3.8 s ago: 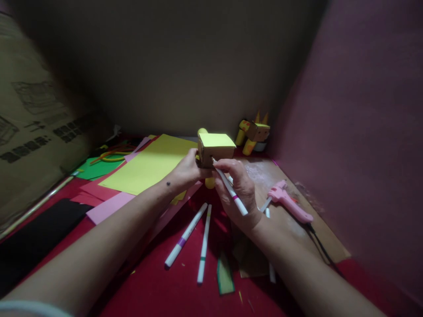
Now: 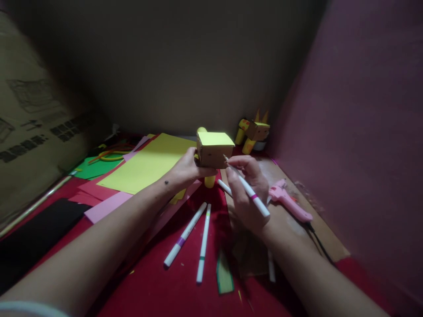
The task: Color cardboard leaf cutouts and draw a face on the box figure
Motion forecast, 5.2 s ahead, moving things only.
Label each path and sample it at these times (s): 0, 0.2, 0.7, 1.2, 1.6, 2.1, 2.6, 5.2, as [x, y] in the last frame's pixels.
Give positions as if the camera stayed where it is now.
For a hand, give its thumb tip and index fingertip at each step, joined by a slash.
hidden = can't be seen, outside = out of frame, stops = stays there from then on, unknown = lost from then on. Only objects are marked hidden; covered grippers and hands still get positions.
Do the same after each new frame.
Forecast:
white marker with magenta band: [248, 188] [263, 184] [251, 183] stops
right hand: [231, 170]/[229, 166] [241, 167]/[241, 167] [232, 167]/[232, 165] stops

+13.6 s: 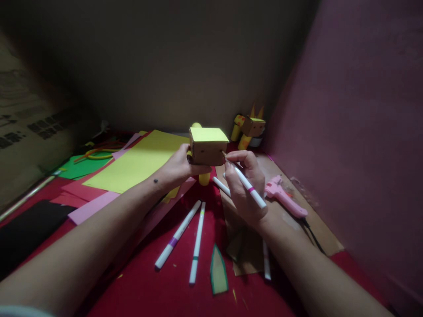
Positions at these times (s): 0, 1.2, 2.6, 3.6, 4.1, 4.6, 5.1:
white marker with magenta band: [247, 184] [246, 183] [246, 183] [247, 184] [244, 183] [230, 194] [224, 186]
right hand: [227, 165]/[228, 163] [228, 166]/[228, 163] [226, 165]/[228, 162] [227, 165]/[229, 163] [225, 166]/[227, 162] [213, 174]/[211, 172] [210, 170]/[206, 167]

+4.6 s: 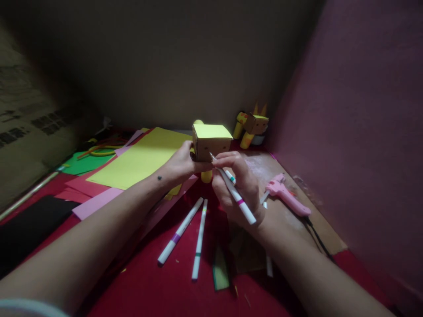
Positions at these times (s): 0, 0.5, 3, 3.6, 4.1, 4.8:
white marker with magenta band: [233, 191] [228, 183] stops
left hand: [217, 168]/[214, 150] [214, 167]/[207, 148] [211, 167]/[204, 148] stops

